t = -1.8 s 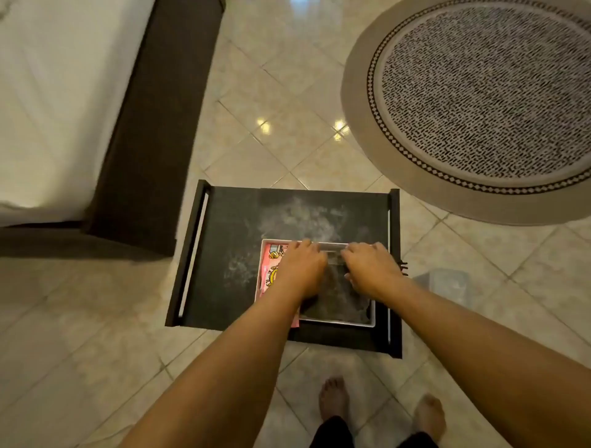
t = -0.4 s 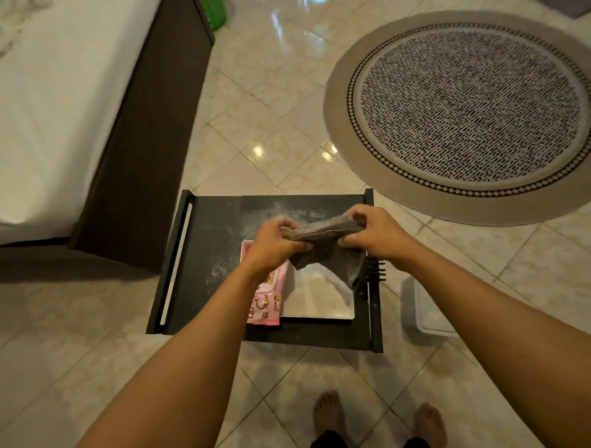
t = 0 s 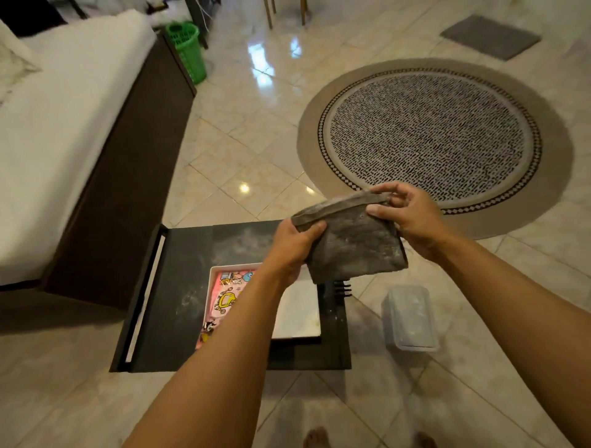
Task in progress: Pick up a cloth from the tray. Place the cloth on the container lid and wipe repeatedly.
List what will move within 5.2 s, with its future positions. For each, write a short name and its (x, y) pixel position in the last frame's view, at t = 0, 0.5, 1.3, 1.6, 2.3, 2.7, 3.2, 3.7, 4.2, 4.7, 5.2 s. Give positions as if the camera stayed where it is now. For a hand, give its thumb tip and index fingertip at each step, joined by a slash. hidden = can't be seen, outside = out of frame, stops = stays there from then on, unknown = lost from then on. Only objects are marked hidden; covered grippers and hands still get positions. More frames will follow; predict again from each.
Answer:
folded gray cloth: (353, 238) (431, 285) (408, 325) (402, 317) (406, 321) (403, 316) (398, 322) (398, 321) (393, 312) (394, 319) (397, 317)
white lidded plastic container: (412, 318) (412, 318) (412, 318) (412, 318) (415, 330) (411, 335) (413, 341) (413, 340) (407, 335) (410, 334) (405, 342)
left hand: (324, 221)/(322, 216) (407, 267)/(403, 256) (392, 309)/(385, 300) (388, 304)/(378, 293) (420, 331)/(408, 304) (417, 324)/(410, 299) (420, 327)/(417, 304) (419, 327)/(416, 304) (413, 315)/(410, 294) (416, 324)/(411, 302) (418, 321)/(414, 298)
right hand: (368, 210)/(369, 193) (450, 272)/(450, 256) (430, 314)/(428, 302) (431, 307)/(430, 290) (424, 319)/(424, 294) (423, 322)/(418, 296) (422, 324)/(419, 297) stops

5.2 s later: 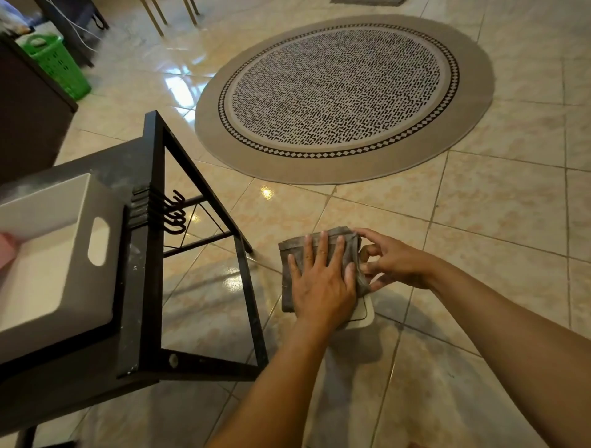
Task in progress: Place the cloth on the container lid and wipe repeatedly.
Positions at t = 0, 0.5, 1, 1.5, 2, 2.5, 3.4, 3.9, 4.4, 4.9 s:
folded gray cloth: (321, 268) (320, 270) (326, 281) (328, 278) (324, 266) (320, 276) (321, 278) (320, 288) (322, 289) (312, 266)
white lidded plastic container: (356, 309) (356, 295) (334, 240) (334, 237) (360, 311) (363, 301) (330, 236) (332, 247) (327, 242) (351, 299)
left hand: (352, 263)/(338, 231) (337, 272)/(324, 242) (354, 284)/(340, 256) (358, 275)/(342, 249) (353, 262)/(336, 237) (347, 274)/(329, 248) (355, 272)/(336, 240) (353, 294)/(335, 257) (360, 291)/(346, 255) (343, 262)/(331, 231)

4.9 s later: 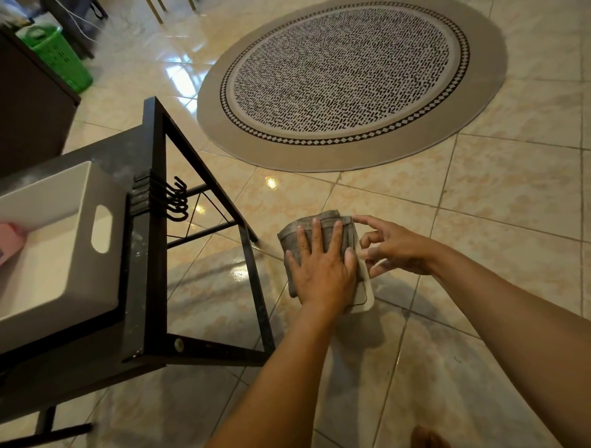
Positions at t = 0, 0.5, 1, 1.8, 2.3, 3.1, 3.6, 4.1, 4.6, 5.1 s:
folded gray cloth: (317, 253) (315, 249) (321, 257) (324, 262) (316, 250) (333, 265) (330, 260) (320, 259) (316, 261) (324, 261)
white lidded plastic container: (356, 286) (353, 281) (360, 298) (367, 285) (355, 289) (353, 242) (361, 246) (370, 261) (365, 268) (372, 273)
left hand: (348, 249)/(335, 217) (340, 243)/(327, 215) (354, 249)/(339, 221) (360, 259)/(346, 226) (350, 244)/(339, 214) (359, 272)/(350, 237) (353, 268)/(346, 234) (358, 263)/(349, 231) (356, 262)/(347, 228) (376, 272)/(369, 242)
right hand: (361, 257)/(349, 218) (361, 257)/(349, 218) (361, 257)/(347, 218) (362, 260)/(346, 221) (359, 258)/(347, 218) (370, 206)/(356, 197) (364, 216)/(347, 209) (379, 234)/(369, 219) (377, 242)/(365, 225) (375, 242)/(366, 230)

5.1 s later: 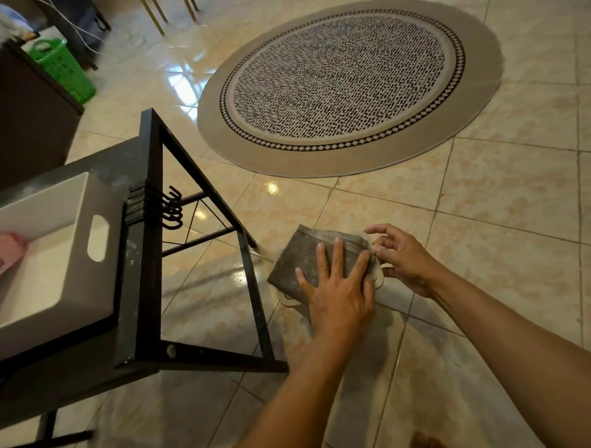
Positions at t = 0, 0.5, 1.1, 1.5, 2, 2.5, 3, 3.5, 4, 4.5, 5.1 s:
folded gray cloth: (319, 266) (317, 261) (324, 262) (318, 260) (328, 262) (328, 260) (327, 257) (313, 257) (294, 258) (295, 264) (332, 263)
white lidded plastic container: (368, 277) (366, 278) (369, 273) (363, 268) (289, 282) (292, 286) (289, 277) (357, 267) (341, 263) (344, 264) (284, 275)
left hand: (371, 276)/(364, 247) (356, 256)/(352, 230) (346, 256)/(335, 224) (355, 262)/(339, 230) (368, 260)/(348, 228) (366, 252)/(348, 222) (362, 252)/(351, 221) (346, 250)/(331, 220) (324, 250)/(309, 223) (326, 260)/(311, 231) (368, 263)/(354, 231)

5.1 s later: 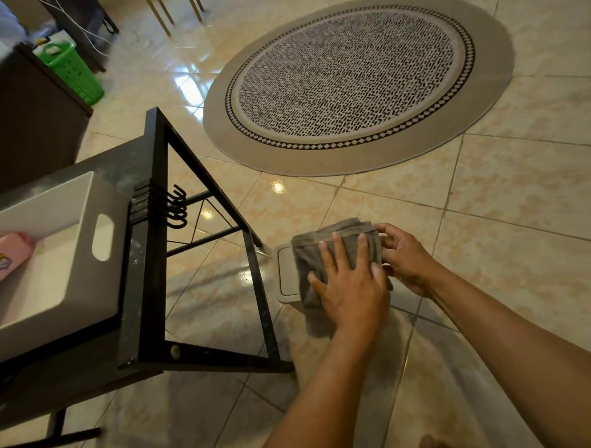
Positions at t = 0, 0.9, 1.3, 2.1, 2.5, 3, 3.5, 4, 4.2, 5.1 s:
folded gray cloth: (338, 263) (327, 256) (307, 266) (327, 268) (331, 268) (332, 264) (329, 260) (329, 258) (293, 266) (289, 261)
white lidded plastic container: (290, 275) (284, 274) (355, 264) (280, 278) (281, 278) (283, 280) (280, 276) (282, 275) (344, 264) (343, 265)
left hand: (375, 263)/(361, 230) (359, 255)/(347, 224) (334, 257)/(321, 229) (374, 269)/(352, 234) (368, 264)/(358, 235) (369, 258)/(357, 228) (365, 254)/(354, 224) (367, 253)/(356, 222) (327, 260)/(313, 230) (321, 249)/(308, 221)

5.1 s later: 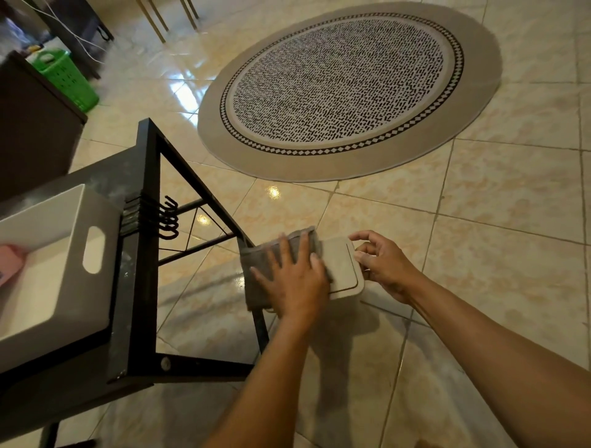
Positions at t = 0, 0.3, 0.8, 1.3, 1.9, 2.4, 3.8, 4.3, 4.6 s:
folded gray cloth: (283, 268) (321, 269) (320, 266) (316, 263) (302, 269) (321, 279) (333, 294) (331, 296) (303, 287)
white lidded plastic container: (336, 272) (272, 287) (271, 287) (274, 289) (350, 272) (346, 290) (346, 245) (343, 243) (349, 285)
left hand: (314, 256)/(301, 228) (358, 265)/(347, 233) (353, 260)/(342, 230) (351, 258)/(340, 228) (335, 260)/(318, 230) (313, 252)/(298, 250) (317, 273)/(306, 277) (310, 275)/(303, 275) (284, 269)/(272, 265)
right hand: (354, 254)/(346, 241) (351, 255)/(342, 241) (353, 257)/(344, 242) (352, 257)/(344, 242) (360, 251)/(349, 239) (377, 259)/(368, 245) (362, 248)/(352, 231) (344, 239)/(350, 235) (347, 235)/(354, 229)

